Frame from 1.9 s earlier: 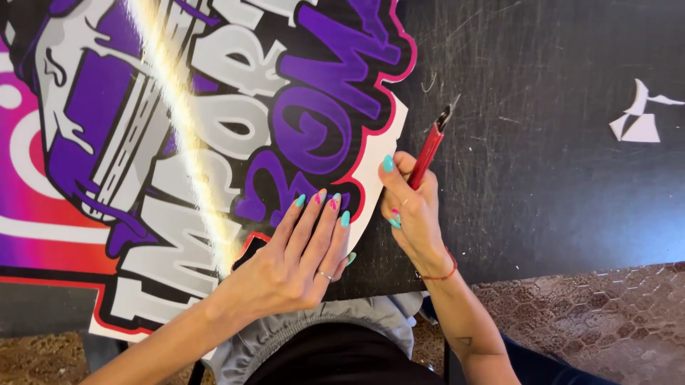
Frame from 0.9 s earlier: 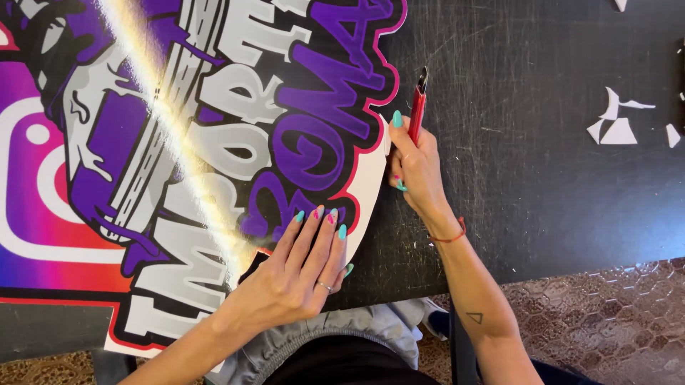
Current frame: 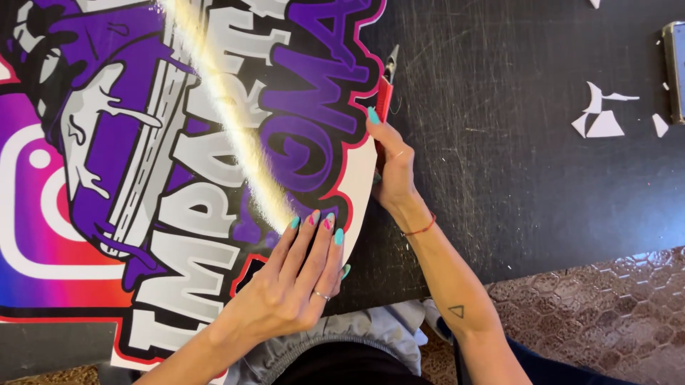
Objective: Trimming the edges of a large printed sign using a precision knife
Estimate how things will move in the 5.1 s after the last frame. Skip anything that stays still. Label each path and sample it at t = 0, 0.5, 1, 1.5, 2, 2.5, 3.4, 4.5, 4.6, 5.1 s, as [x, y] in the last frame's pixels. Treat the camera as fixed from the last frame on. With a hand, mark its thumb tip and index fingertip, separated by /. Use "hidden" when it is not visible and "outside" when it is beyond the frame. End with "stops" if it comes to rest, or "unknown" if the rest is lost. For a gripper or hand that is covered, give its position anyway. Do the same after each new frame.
large printed sneaker sign: [187, 160] [219, 127] [250, 104] [222, 123] [193, 166] [197, 168] [197, 172] [179, 162] [172, 170] [190, 177]
red precision knife: [383, 102] [382, 108] [384, 113] [435, 107] [394, 145] [377, 137] [370, 136] [401, 162] [432, 132] [387, 135]
left hand: [340, 270]/[336, 245] [344, 270]/[346, 241] [335, 266]/[338, 239] [351, 259]/[348, 227] [338, 167]/[345, 134] [333, 165]/[341, 131] [331, 164]/[338, 131] [333, 170]/[339, 134] [337, 173]/[341, 137] [348, 219]/[347, 174]
right hand: [368, 120]/[349, 118] [366, 119]/[377, 140] [377, 129]/[387, 147] [429, 137]/[416, 130] [411, 174]/[396, 135] [399, 159]/[375, 124] [391, 165]/[377, 134] [408, 187]/[402, 145] [427, 156]/[423, 139] [377, 156]/[371, 148]

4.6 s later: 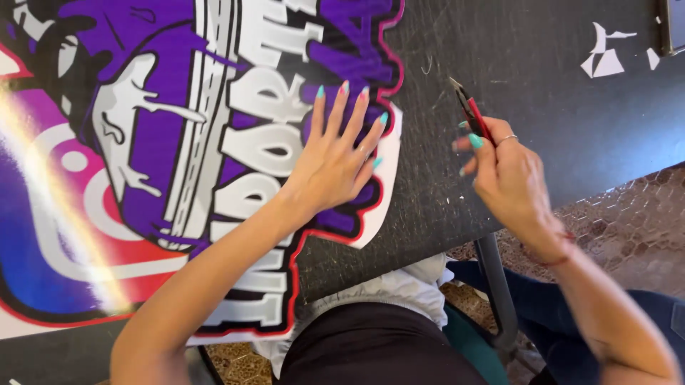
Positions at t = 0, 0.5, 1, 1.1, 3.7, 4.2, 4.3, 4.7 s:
large printed sneaker sign: [193, 155] [216, 163] [235, 176] [238, 180] [202, 134] [202, 134] [208, 116] [222, 82]
red precision knife: [474, 118] [422, 118] [480, 97] [477, 99] [560, 142] [563, 163] [560, 183] [448, 156]
left hand: [377, 158]/[382, 122] [393, 202]/[397, 160] [396, 257]/[394, 225] [406, 260]/[401, 231] unknown
right hand: [470, 141]/[463, 123] [412, 139]/[406, 131] [453, 121]/[449, 118] [450, 123]/[439, 113] [553, 142]/[561, 128] [555, 161]/[567, 143] [549, 184]/[552, 163] [435, 175]/[460, 150]

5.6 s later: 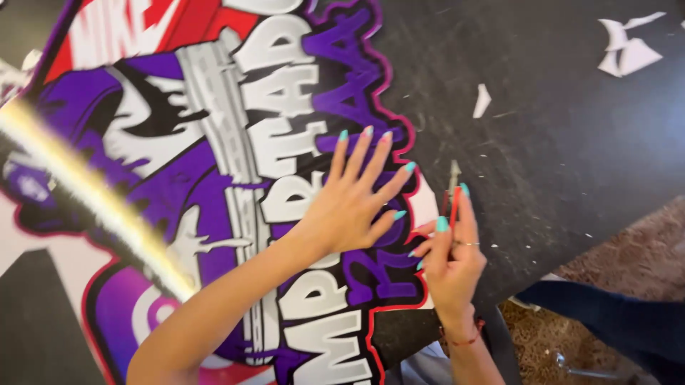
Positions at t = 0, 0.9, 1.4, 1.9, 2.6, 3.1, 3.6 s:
red precision knife: [455, 203] [465, 230] [465, 226] [465, 222] [466, 230] stops
right hand: [443, 224]/[461, 192] [458, 254]/[476, 220] [458, 254]/[477, 211] [453, 253]/[480, 210] [457, 263]/[477, 216] [460, 264]/[475, 218] [460, 256]/[480, 217]

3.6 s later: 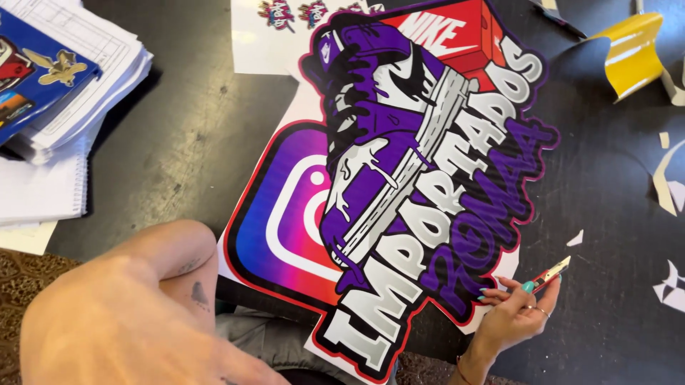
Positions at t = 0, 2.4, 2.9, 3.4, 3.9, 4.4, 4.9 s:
red precision knife: [544, 278] [547, 294] [540, 271] [534, 243] [532, 238] stops
left hand: [356, 205]/[366, 205] [395, 339]/[394, 344] [493, 256]/[526, 235] [491, 249]/[519, 230] stops
right hand: [526, 293]/[559, 277] [528, 308]/[559, 292] [529, 286]/[549, 264] [546, 276]/[541, 243] [549, 272]/[539, 234] stops

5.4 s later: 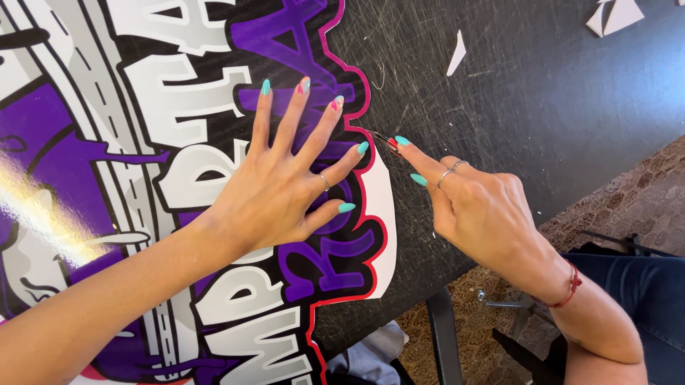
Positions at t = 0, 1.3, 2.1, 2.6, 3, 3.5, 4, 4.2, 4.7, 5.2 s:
red precision knife: [395, 147] [390, 157] [389, 154] [390, 154] [393, 160] [472, 219] [412, 183] [389, 179] [378, 171] [374, 160]
left hand: [343, 211]/[361, 152] [346, 207]/[364, 149] [345, 209]/[361, 152] [345, 209]/[361, 152] [346, 208]/[365, 150] [349, 212]/[369, 157] [343, 202]/[358, 145] [337, 194]/[351, 140] [336, 192]/[348, 138] [334, 192]/[343, 138]
right hand: [437, 180]/[403, 138] [420, 202]/[403, 156] [426, 191]/[404, 150] [426, 192]/[402, 150] [424, 201]/[405, 159] [472, 225]/[456, 202] [410, 200]/[415, 155] [392, 202]/[390, 156] [385, 198]/[374, 151] [387, 188]/[374, 144]

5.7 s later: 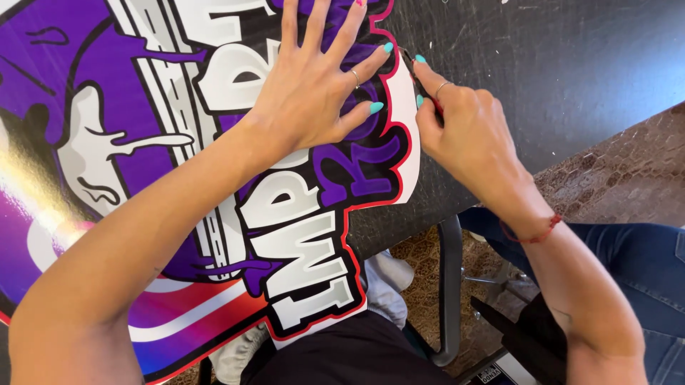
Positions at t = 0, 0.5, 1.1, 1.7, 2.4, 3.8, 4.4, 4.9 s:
large printed sneaker sign: [203, 155] [203, 155] [203, 155] [203, 155] [274, 124] [173, 235] [144, 245] [134, 259]
red precision knife: [417, 78] [420, 87] [415, 108] [430, 158] [507, 186] [414, 128] [352, 149] [343, 147]
left hand: [374, 105]/[385, 50] [373, 105]/[387, 49] [373, 107]/[387, 54] [384, 119]/[400, 61] [386, 238]/[431, 188] [366, 379]/[383, 350] [278, 256]/[271, 246] [253, 318]/[262, 335]
right hand: [433, 105]/[415, 62] [433, 107]/[416, 70] [431, 140]/[422, 126] [446, 198]/[438, 152] [494, 194]/[491, 179] [385, 141]/[394, 144] [327, 167]/[328, 181] [324, 166]/[326, 163]

